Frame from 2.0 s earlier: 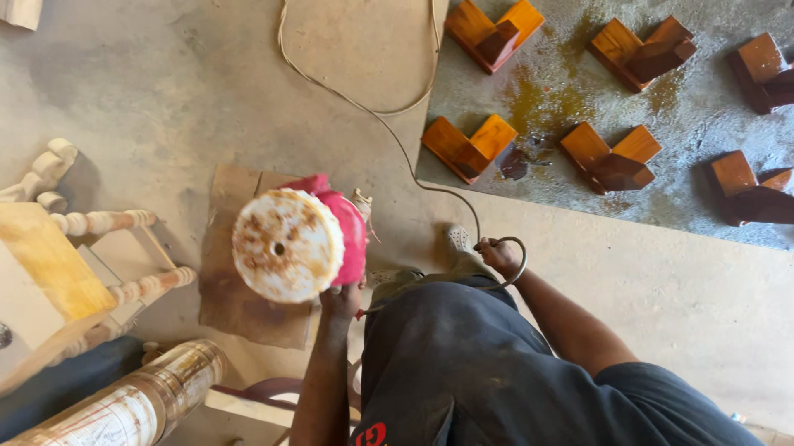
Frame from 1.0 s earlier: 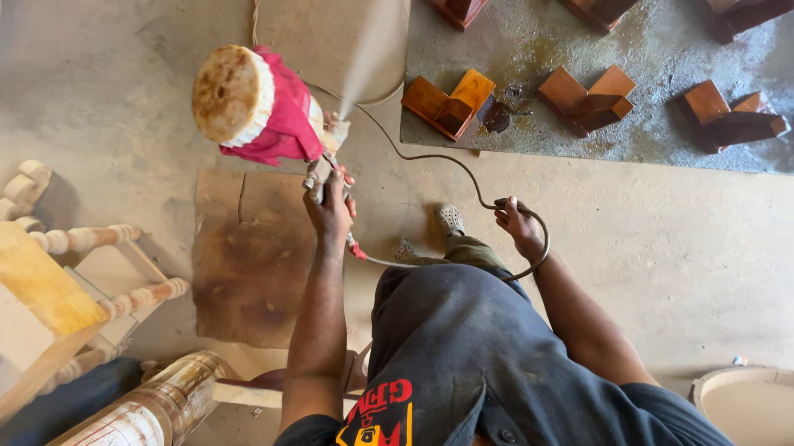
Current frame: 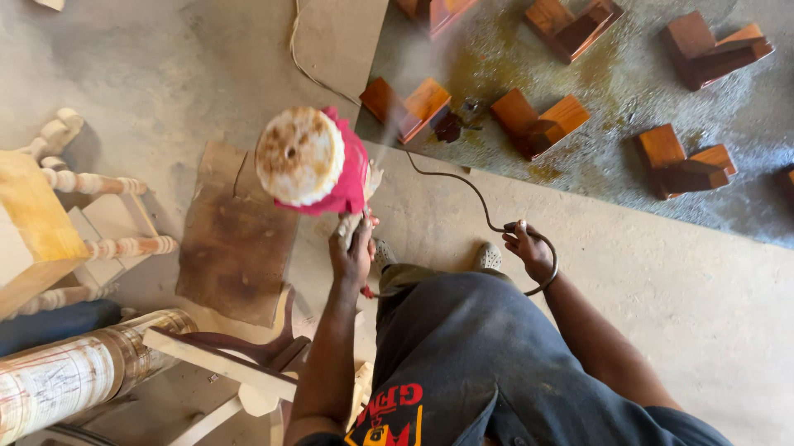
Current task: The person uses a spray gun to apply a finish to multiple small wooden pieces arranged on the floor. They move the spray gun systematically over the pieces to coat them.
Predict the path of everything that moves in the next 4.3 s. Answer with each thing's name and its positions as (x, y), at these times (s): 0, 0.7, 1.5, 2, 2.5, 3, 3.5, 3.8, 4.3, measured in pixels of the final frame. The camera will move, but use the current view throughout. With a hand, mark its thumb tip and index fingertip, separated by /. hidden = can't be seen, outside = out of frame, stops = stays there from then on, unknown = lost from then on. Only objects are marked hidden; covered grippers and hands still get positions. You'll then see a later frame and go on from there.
spray gun with white cup and pink cloth: (325, 171) (408, 185) (441, 159) (430, 179) (434, 187) (443, 248) (410, 287) (434, 278) (392, 293)
air hose with red tape: (553, 260) (574, 260) (589, 252) (599, 235) (598, 238) (596, 244) (590, 253) (598, 268) (598, 280)
left hand: (365, 216)/(369, 209) (426, 222)/(419, 222) (451, 202)/(443, 205) (467, 203)/(457, 196) (470, 224)/(462, 228) (481, 278)/(481, 286) (457, 311)/(457, 311) (458, 314)/(455, 311) (438, 328)/(436, 329)
right hand: (520, 219)/(506, 223) (541, 218)/(523, 222) (553, 210)/(537, 215) (557, 201)/(539, 211) (553, 206)/(537, 215) (548, 217)/(534, 227) (543, 226)/(529, 235) (550, 242)/(536, 248) (554, 255)/(539, 259)

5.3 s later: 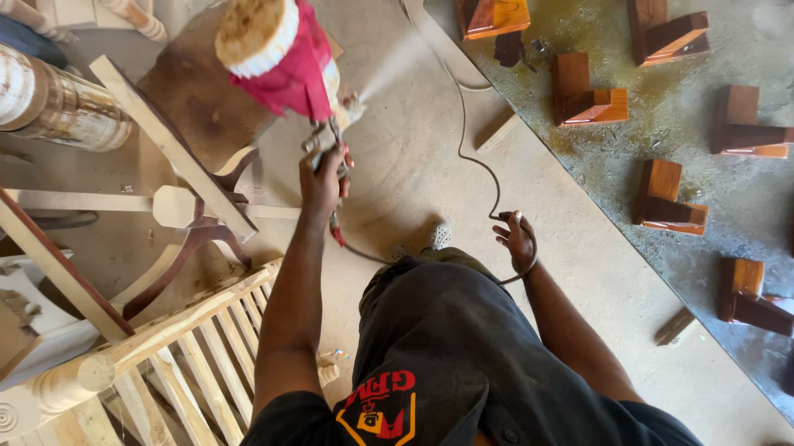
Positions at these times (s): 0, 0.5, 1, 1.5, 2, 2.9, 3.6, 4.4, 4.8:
spray gun with white cup and pink cloth: (298, 77) (312, 90) (307, 70) (374, 92) (418, 155) outside (665, 9) (779, 90) (656, 32)
air hose with red tape: (535, 250) (511, 255) (493, 293) (512, 335) (550, 352) (552, 289) (585, 274) (593, 277) (587, 277)
left hand: (339, 147)/(346, 150) (331, 159)/(340, 163) (330, 146)/(336, 148) (386, 164)/(391, 161) (428, 220)/(432, 217) (544, 52)/(540, 58) (619, 73)/(614, 65) (692, 105)/(670, 92) (603, 77)/(593, 65)
right hand: (515, 209)/(500, 212) (498, 210)/(484, 211) (490, 248)/(477, 247) (516, 289)/(502, 283) (560, 312)/(542, 305) (573, 248)/(554, 243) (600, 236)/(576, 236) (604, 241)/(578, 242) (596, 242)/(570, 243)

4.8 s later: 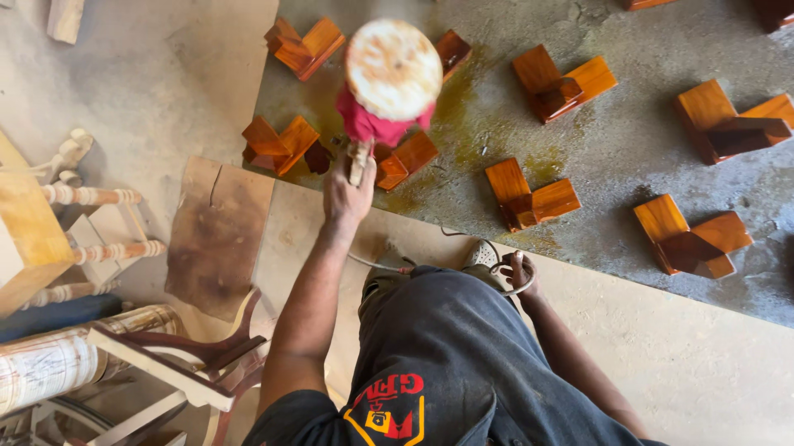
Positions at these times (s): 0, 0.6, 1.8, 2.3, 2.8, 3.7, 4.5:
spray gun with white cup and pink cloth: (385, 97) (419, 39) (236, 71) (190, 76) (166, 13) outside outside
air hose with red tape: (531, 280) (513, 274) (496, 271) (486, 276) (450, 263) (421, 272) (442, 270)
left hand: (370, 157)/(362, 149) (386, 105)/(373, 105) (275, 129)/(280, 130) (240, 130)/(252, 133) (202, 67)/(214, 75) (200, 46)/(214, 51) outside
right hand: (515, 246)/(503, 252) (495, 238)/(486, 245) (479, 234)/(472, 241) (473, 232)/(469, 237) (444, 230)/(444, 236) (428, 242)/(430, 245) (452, 242)/(449, 246)

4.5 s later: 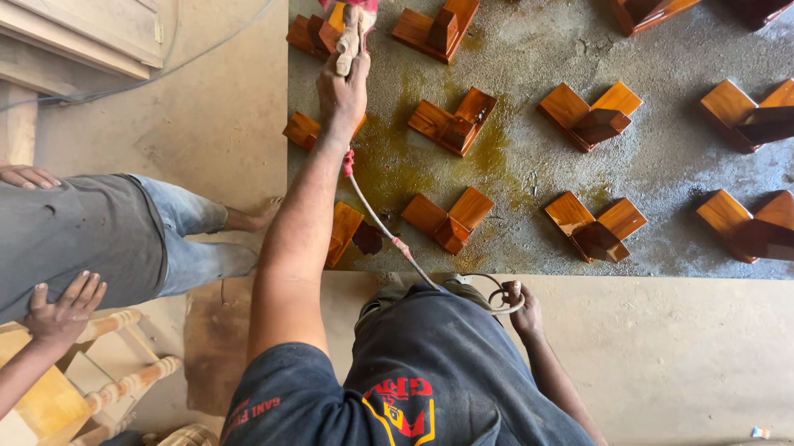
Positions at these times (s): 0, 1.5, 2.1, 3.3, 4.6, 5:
spray gun with white cup and pink cloth: (352, 19) (186, 64) (200, 40) outside outside outside
air hose with red tape: (509, 310) (466, 316) (441, 301) (435, 276) (426, 270) (426, 267)
left hand: (361, 48)/(362, 49) (209, 97)/(222, 103) (206, 26)/(220, 39) outside outside outside
right hand: (512, 279)/(504, 283) (477, 287)/(477, 291) (466, 282)/(472, 286) (464, 290)/(476, 297) (464, 287)/(477, 294) (458, 294)/(475, 298)

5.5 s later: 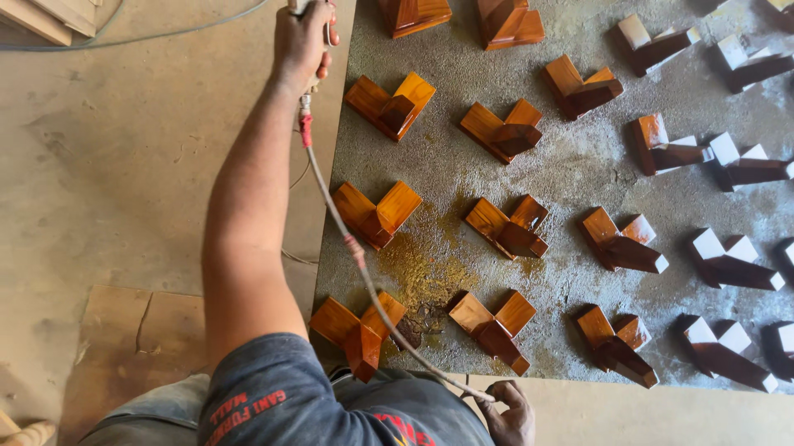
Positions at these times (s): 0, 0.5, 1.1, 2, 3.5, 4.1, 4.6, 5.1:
spray gun with white cup and pink cloth: (301, 7) outside (403, 13) (477, 11) (594, 44) (600, 39) (582, 22) outside
air hose with red tape: (428, 363) (428, 360) (437, 371) (426, 361) (444, 348) stops
left hand: outside/(333, 20) outside/(329, 8) (432, 12)/(431, 29) (478, 32)/(472, 40) (559, 65)/(540, 66) (558, 71)/(543, 70) (568, 46)/(552, 42) (504, 19)/(500, 28)
right hand: (475, 395)/(490, 398) (479, 394)/(490, 395) (489, 405)/(498, 406) (487, 395)/(495, 397) (499, 390)/(505, 396) (504, 386)/(508, 392) stops

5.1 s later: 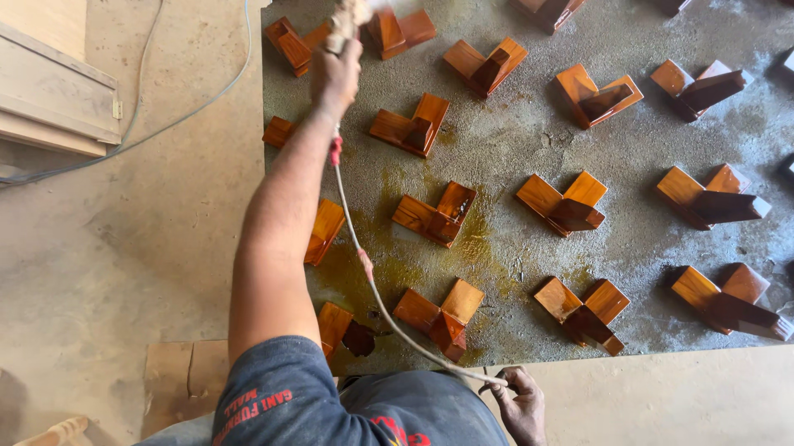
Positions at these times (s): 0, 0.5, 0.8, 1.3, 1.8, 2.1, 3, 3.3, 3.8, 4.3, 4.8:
spray gun with white cup and pink cloth: (347, 17) (303, 17) (276, 45) (268, 65) (271, 99) (269, 109) (358, 103) (439, 90) (371, 100) (382, 94) (464, 88)
air hose with red tape: (424, 353) (410, 356) (410, 372) (421, 393) (425, 410) (432, 404) (460, 395) (478, 395) (477, 391) (485, 388) (494, 386)
left hand: (357, 34)/(360, 43) (316, 48)/(319, 58) (294, 79)/(298, 92) (291, 112)/(299, 117) (300, 155)/(303, 157) (296, 149)/(302, 148) (369, 161)/(367, 159) (438, 122)/(429, 122) (379, 156)/(370, 152) (392, 141)/(382, 134) (445, 136)/(431, 141)
right hand: (489, 380)/(498, 385) (484, 378)/(492, 382) (483, 380)/(493, 379) (495, 386)/(505, 383) (510, 401)/(514, 400) (505, 410)/(512, 408) (543, 383)/(548, 380) (550, 383)/(554, 378) (554, 371)/(557, 367) (555, 368)/(555, 362) (559, 359)/(560, 353)

